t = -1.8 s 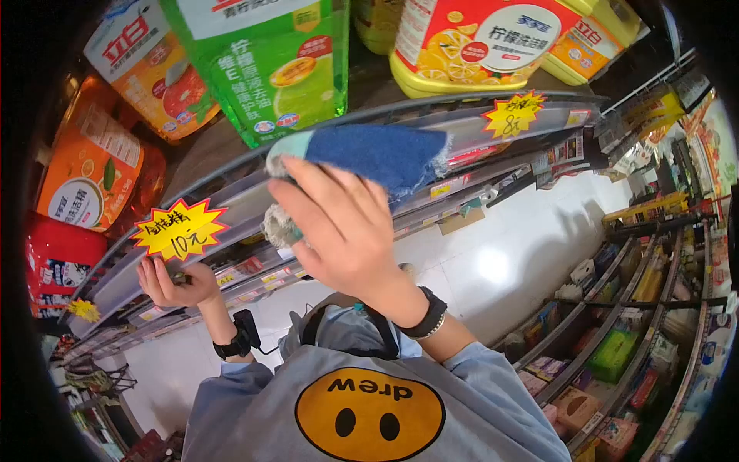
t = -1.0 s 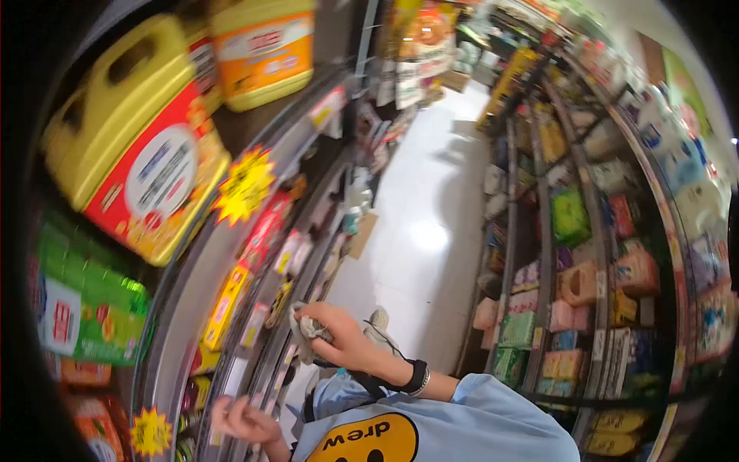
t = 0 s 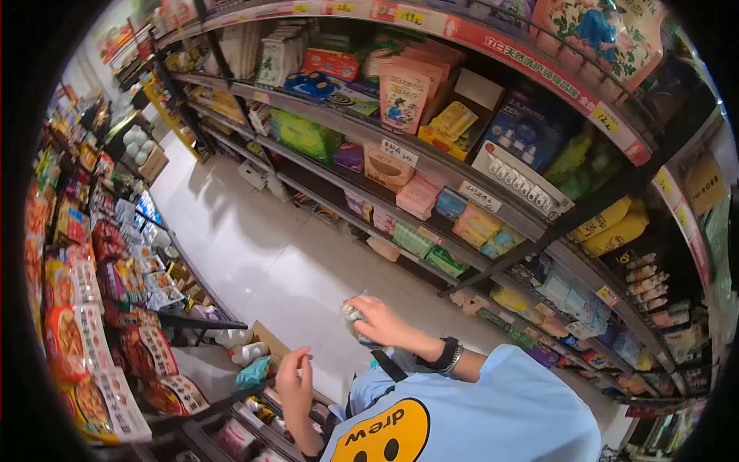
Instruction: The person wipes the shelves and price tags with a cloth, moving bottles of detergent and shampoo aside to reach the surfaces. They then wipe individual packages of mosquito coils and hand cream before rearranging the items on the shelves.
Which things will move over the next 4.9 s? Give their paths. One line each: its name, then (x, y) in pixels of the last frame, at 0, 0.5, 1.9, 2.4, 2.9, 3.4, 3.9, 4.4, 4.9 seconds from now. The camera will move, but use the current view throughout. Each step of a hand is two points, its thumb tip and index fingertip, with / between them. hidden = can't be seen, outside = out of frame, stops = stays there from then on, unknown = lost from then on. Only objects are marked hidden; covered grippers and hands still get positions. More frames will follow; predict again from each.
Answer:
grey and blue cleaning cloth: (356, 316) (355, 252) (483, 202) (487, 207) (523, 218) (523, 212) (403, 142) (421, 157) (352, 124)
left hand: (305, 360)/(306, 351) (273, 261)/(278, 255) (345, 118)/(352, 108) (342, 120)/(349, 107) (345, 125)/(351, 107) (344, 126)/(349, 108) (343, 121)/(347, 102) (331, 183)/(336, 181) (285, 157)/(290, 155)
right hand: (357, 322)/(348, 305) (352, 258)/(357, 241) (479, 202)/(498, 198) (473, 206)/(479, 197) (522, 216)/(536, 219) (524, 209)/(548, 215) (381, 144)/(401, 129) (415, 156)/(428, 146) (343, 125)/(350, 112)

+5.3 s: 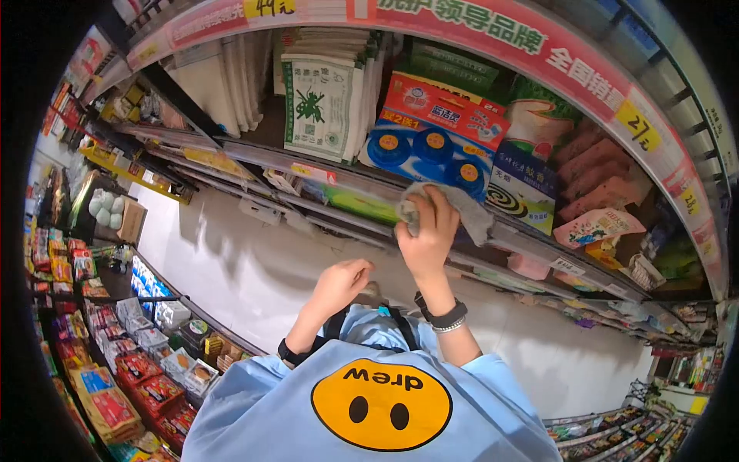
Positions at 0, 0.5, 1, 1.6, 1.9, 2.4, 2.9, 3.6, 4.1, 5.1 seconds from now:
grey and blue cleaning cloth: (441, 208) (448, 216) (425, 205) (400, 200) (383, 195) (404, 207) (270, 163) (315, 175) (255, 155) (222, 144)
left hand: (367, 275)/(371, 269) (356, 265)/(362, 260) (351, 268)/(355, 263) (344, 267)/(351, 261) (338, 268)/(344, 262) (336, 256)/(343, 250) (265, 226)/(266, 221) (233, 199)/(240, 192) (207, 171)/(212, 160) (212, 183)/(217, 172)
right hand: (410, 221)/(418, 199) (423, 223)/(435, 205) (394, 223)/(401, 198) (369, 215)/(378, 191) (360, 215)/(365, 194) (380, 220)/(387, 200) (249, 181)/(251, 164) (298, 174)/(308, 164) (238, 174)/(238, 158) (214, 157)/(213, 137)

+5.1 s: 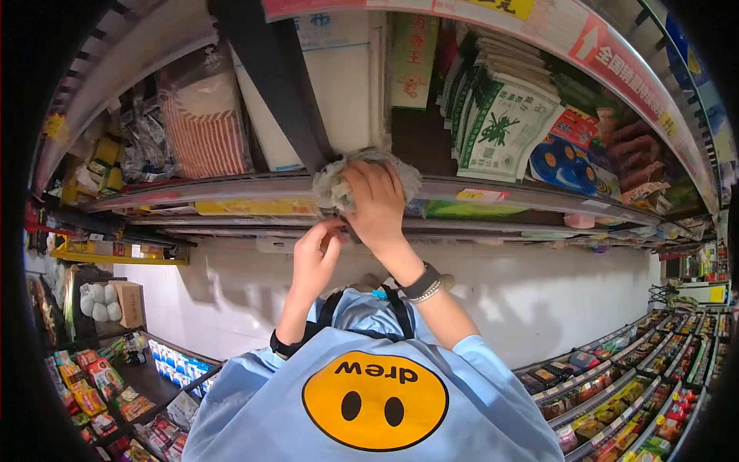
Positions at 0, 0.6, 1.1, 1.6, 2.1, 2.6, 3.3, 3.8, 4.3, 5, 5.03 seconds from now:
grey and blue cleaning cloth: (361, 181) (481, 193) (416, 184) (520, 207) (415, 195) (537, 213) (394, 199) (504, 211) (444, 226) (360, 198) (363, 198)
left hand: (335, 238)/(338, 221) (325, 247)/(333, 236) (352, 257)/(358, 249) (358, 254)/(365, 246) (370, 254)/(379, 246) (366, 242)/(373, 233) (358, 256)/(364, 250) (365, 263)/(373, 256) (370, 269)/(378, 261) (368, 259)/(372, 251) (370, 258)/(373, 250)
right hand: (344, 202)/(347, 174) (477, 198)/(493, 180) (401, 204)/(400, 181) (524, 211)/(541, 201) (404, 213)/(399, 192) (544, 213)/(555, 210) (373, 216)/(367, 201) (496, 214)/(508, 206) (446, 233)/(454, 220) (354, 211)/(345, 194) (360, 211)/(351, 195)

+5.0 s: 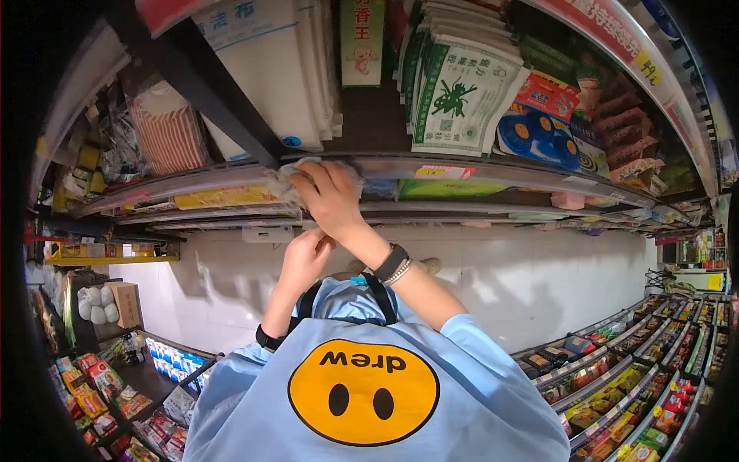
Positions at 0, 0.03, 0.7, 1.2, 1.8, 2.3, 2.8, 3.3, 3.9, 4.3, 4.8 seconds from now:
grey and blue cleaning cloth: (309, 181) (312, 181) (486, 184) (416, 172) (491, 174) (476, 170) (498, 164) (494, 166) (485, 177) (489, 171) (485, 171)
left hand: (327, 244)/(331, 236) (329, 243)/(333, 235) (333, 241)/(343, 229) (338, 241)/(344, 233) (394, 141)/(399, 107) (446, 96)/(427, 47) (443, 101)/(424, 62) (449, 109)/(429, 71) (438, 129)/(424, 84) (445, 111)/(420, 66) (452, 113)/(430, 64)
right hand: (305, 195)/(293, 178) (311, 195)/(299, 178) (487, 188)/(497, 180) (405, 179)/(410, 163) (513, 146)/(524, 114) (484, 113)/(504, 100) (502, 105)/(500, 83) (495, 110)/(493, 86) (481, 125)/(486, 101) (495, 115)/(501, 92) (489, 118)/(497, 96)

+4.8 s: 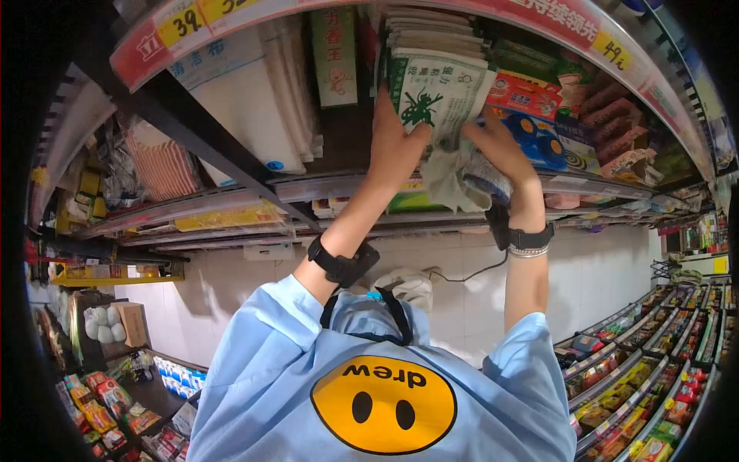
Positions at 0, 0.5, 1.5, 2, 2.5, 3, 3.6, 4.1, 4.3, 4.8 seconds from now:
grey and blue cleaning cloth: (464, 179) (462, 178) (483, 184) (556, 189) (609, 192) (595, 190) (625, 194) (609, 197) (616, 197) (631, 195)
left hand: (423, 125)/(397, 79) (421, 129)/(383, 89) (350, 180)/(357, 167) (488, 170)/(504, 164) (505, 164)/(512, 163) (510, 162)/(515, 164) (511, 160)/(507, 165) (515, 160)/(512, 164) (511, 160)/(506, 165) (513, 161)/(513, 166)
right hand: (462, 126)/(472, 103) (455, 120)/(460, 105) (467, 183)/(475, 178) (544, 188)/(565, 177) (599, 191)/(608, 179) (585, 191)/(594, 178) (622, 197)/(633, 184) (607, 197)/(618, 181) (615, 198)/(626, 183) (631, 195)/(642, 185)

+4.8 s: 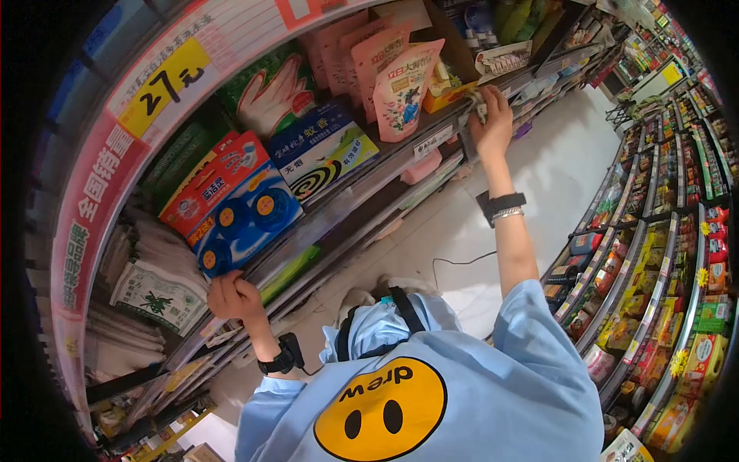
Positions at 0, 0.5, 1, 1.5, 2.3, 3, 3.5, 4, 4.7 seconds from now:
grey and blue cleaning cloth: (475, 113) (361, 206) (400, 174) (318, 238) (268, 278) (381, 185) (456, 133) (505, 102) (531, 82)
left hand: (224, 280)/(238, 273) (227, 280)/(238, 270) (230, 278)/(238, 272) (234, 278)/(237, 274) (225, 332)/(216, 314) (247, 276)/(257, 261) (343, 219)/(356, 197) (437, 146)/(446, 128) (476, 95)/(477, 85)
right hand: (476, 113)/(481, 89) (348, 221)/(343, 186) (397, 170)/(402, 136) (316, 251)/(298, 224) (275, 308)/(243, 278) (381, 195)/(369, 163) (456, 144)/(450, 111) (503, 113)/(506, 82) (522, 94)/(527, 69)

